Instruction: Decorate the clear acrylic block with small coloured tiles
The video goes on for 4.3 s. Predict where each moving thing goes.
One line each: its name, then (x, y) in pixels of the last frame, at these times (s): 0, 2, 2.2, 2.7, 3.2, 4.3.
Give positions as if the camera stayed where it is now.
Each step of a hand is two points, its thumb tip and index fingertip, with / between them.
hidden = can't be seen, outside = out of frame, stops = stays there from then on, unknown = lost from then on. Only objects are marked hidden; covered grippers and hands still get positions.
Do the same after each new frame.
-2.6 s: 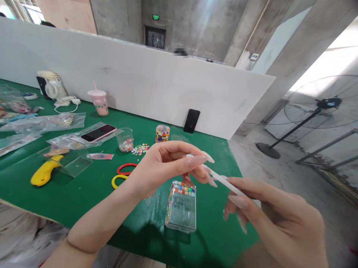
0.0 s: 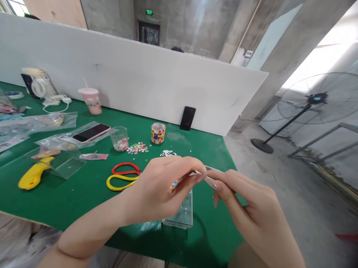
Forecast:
thin white tape roll: (210, 173) (223, 158) (197, 146) (186, 166) hidden hidden
small coloured tile: hidden hidden hidden hidden (184, 162) (194, 159)
left hand: (195, 178)/(205, 177) (159, 121)/(166, 109) (158, 124)/(168, 109) (178, 135)/(182, 131) (181, 150)/(179, 133) (181, 171)/(182, 187)
right hand: (214, 182)/(200, 179) (227, 165)/(215, 159) (195, 151)/(190, 153) (184, 155)/(179, 154) (185, 156)/(172, 149) (195, 158)/(189, 157)

